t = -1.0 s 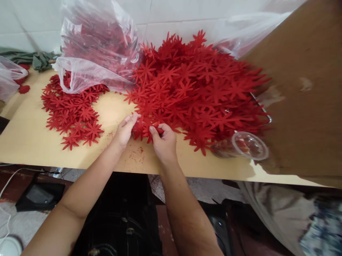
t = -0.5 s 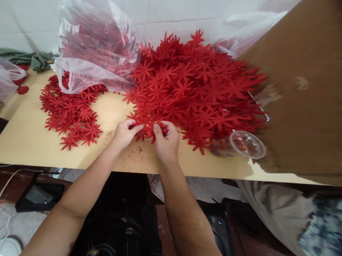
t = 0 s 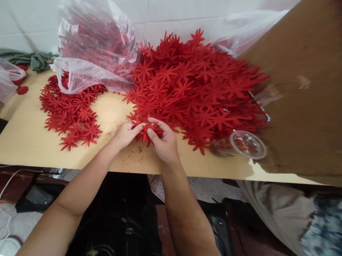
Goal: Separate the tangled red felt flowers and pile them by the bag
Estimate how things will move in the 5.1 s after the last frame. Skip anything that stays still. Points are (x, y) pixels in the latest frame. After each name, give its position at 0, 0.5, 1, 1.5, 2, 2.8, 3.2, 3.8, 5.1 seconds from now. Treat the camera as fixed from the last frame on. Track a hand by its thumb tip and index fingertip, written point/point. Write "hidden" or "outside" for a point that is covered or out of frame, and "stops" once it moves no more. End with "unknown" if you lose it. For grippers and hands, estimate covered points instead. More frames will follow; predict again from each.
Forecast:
small bunch of red felt flowers: (149, 132) (161, 129) (160, 130) (158, 131) (157, 129) (162, 127) stops
left hand: (146, 123)/(141, 132) (147, 112)/(138, 128) (149, 114)/(144, 117) (148, 118)/(154, 112) (155, 120)/(155, 117) (160, 126)/(159, 126) (150, 112)/(149, 113) (158, 121)/(158, 122) (144, 113)/(145, 114)
right hand: (146, 130)/(147, 120) (162, 124)/(162, 123) (163, 123)/(165, 125) (159, 123)/(163, 118) (158, 124)/(160, 125) (165, 121)/(168, 119) (162, 123)/(167, 120) (161, 124)/(164, 124) (165, 122)/(168, 121)

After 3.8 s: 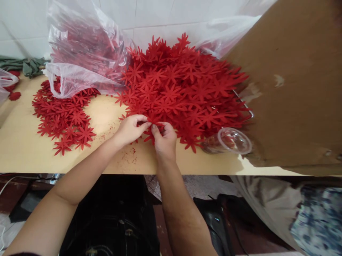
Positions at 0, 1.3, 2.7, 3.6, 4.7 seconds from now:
small bunch of red felt flowers: (151, 129) (153, 128) (145, 133) (144, 131) hidden
left hand: (149, 123)/(149, 123) (135, 115)/(136, 116) (144, 131)/(145, 131) (144, 128)/(144, 128) (115, 123)/(120, 120)
right hand: (151, 125)/(155, 125) (155, 123)/(158, 122) (147, 126)/(152, 125) (147, 126)/(152, 123) (117, 128)/(117, 115)

